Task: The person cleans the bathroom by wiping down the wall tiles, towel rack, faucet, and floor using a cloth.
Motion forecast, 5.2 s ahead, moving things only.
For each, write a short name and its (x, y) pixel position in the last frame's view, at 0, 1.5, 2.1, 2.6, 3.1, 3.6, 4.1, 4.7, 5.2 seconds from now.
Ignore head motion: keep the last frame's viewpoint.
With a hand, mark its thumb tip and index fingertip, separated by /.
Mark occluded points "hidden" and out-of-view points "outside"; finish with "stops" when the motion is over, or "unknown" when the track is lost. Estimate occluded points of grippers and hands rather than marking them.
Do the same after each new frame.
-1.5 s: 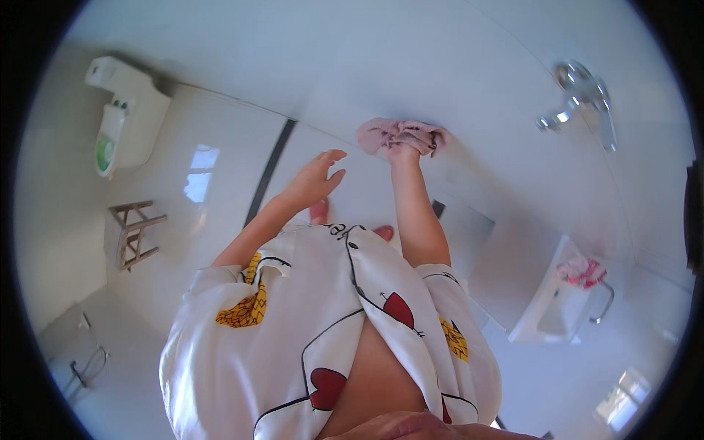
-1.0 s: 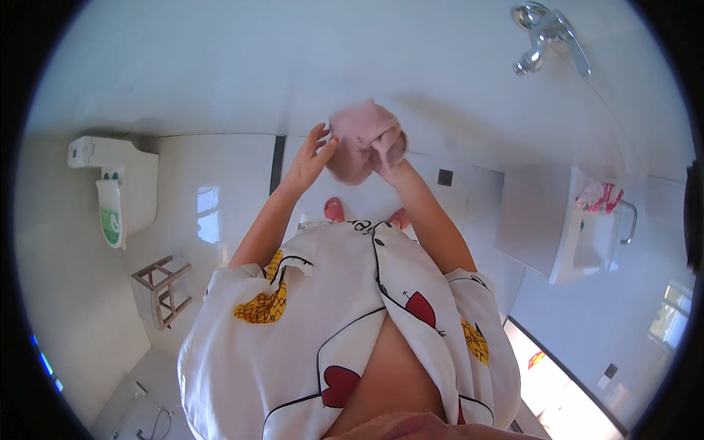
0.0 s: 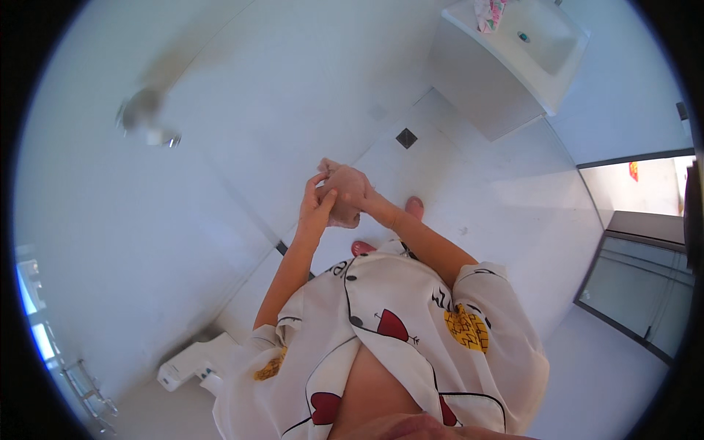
pink cleaning cloth: (344, 192) (328, 132) (413, 76) (323, 192) (353, 193) (371, 216) (356, 242) (314, 134) (293, 92)
left hand: (334, 185)/(324, 171) (343, 102)/(355, 84) (340, 112)/(347, 105) (338, 188)/(342, 172) (343, 197)/(329, 177) (377, 211)/(361, 206) (335, 248)/(346, 231) (361, 187)/(361, 165) (366, 174)/(363, 164)
right hand: (345, 189)/(336, 164) (343, 119)/(347, 113) (429, 66)/(424, 68) (417, 210)/(413, 203) (362, 178)/(349, 181) (373, 203)/(368, 206) (368, 236)/(354, 207) (346, 127)/(305, 133) (320, 86)/(296, 108)

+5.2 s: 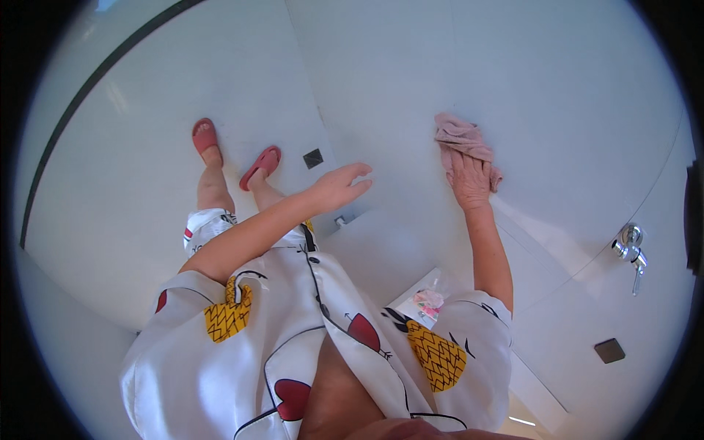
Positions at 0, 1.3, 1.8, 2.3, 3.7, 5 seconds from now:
pink cleaning cloth: (465, 147) (429, 190) (429, 189) (429, 189) (343, 36) (314, 43)
left hand: (369, 178)/(367, 167) (449, 88)/(443, 107) (451, 90)/(439, 107) (443, 101)/(435, 110) (356, 77)/(347, 68) (307, 112)/(299, 96)
right hand: (451, 166)/(453, 139) (426, 211)/(423, 191) (426, 212)/(424, 190) (425, 210)/(423, 188) (339, 45)/(330, 27) (317, 62)/(312, 51)

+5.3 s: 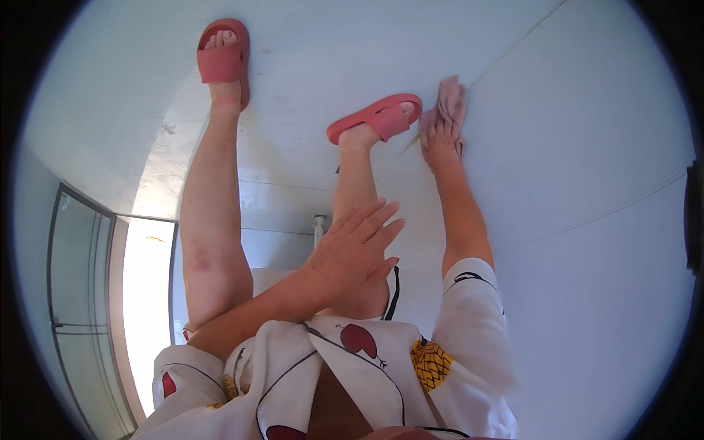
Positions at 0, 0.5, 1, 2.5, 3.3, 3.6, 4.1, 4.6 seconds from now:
pink cleaning cloth: (445, 114) (502, 145) (463, 247) hidden (288, 360) (281, 381) (306, 360) (380, 380)
left hand: (387, 253)/(399, 215) (366, 233)/(375, 201) (323, 302)/(327, 277) outside unknown
right hand: (425, 136)/(434, 119) (484, 141)/(499, 124) (449, 246)/(466, 222) (333, 400)/(331, 396) (311, 364)/(307, 350) (295, 382)/(299, 369) (314, 361)/(325, 351) (375, 382)/(377, 375)

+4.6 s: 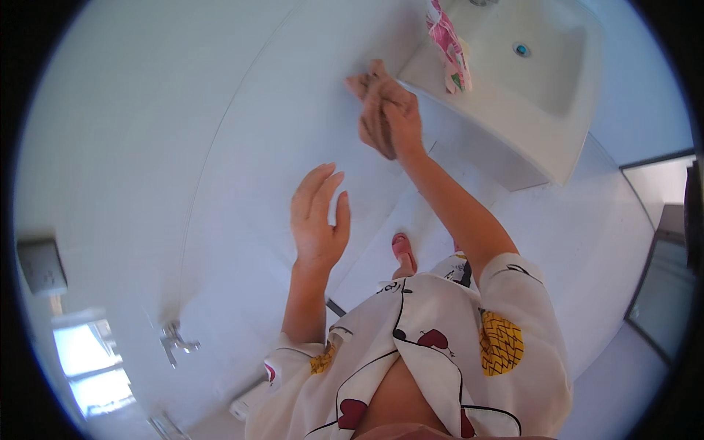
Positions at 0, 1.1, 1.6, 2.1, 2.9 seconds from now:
pink cleaning cloth: (376, 106) (398, 135) (391, 202) (399, 199) (412, 263)
left hand: (337, 190)/(339, 171) (383, 189)/(382, 171) (397, 208)/(399, 193) (407, 230)/(411, 218) (382, 281)/(374, 268)
right hand: (384, 105)/(386, 86) (406, 137)/(411, 134) (409, 182)/(405, 177) (411, 184)/(411, 180) (402, 249)/(399, 252)

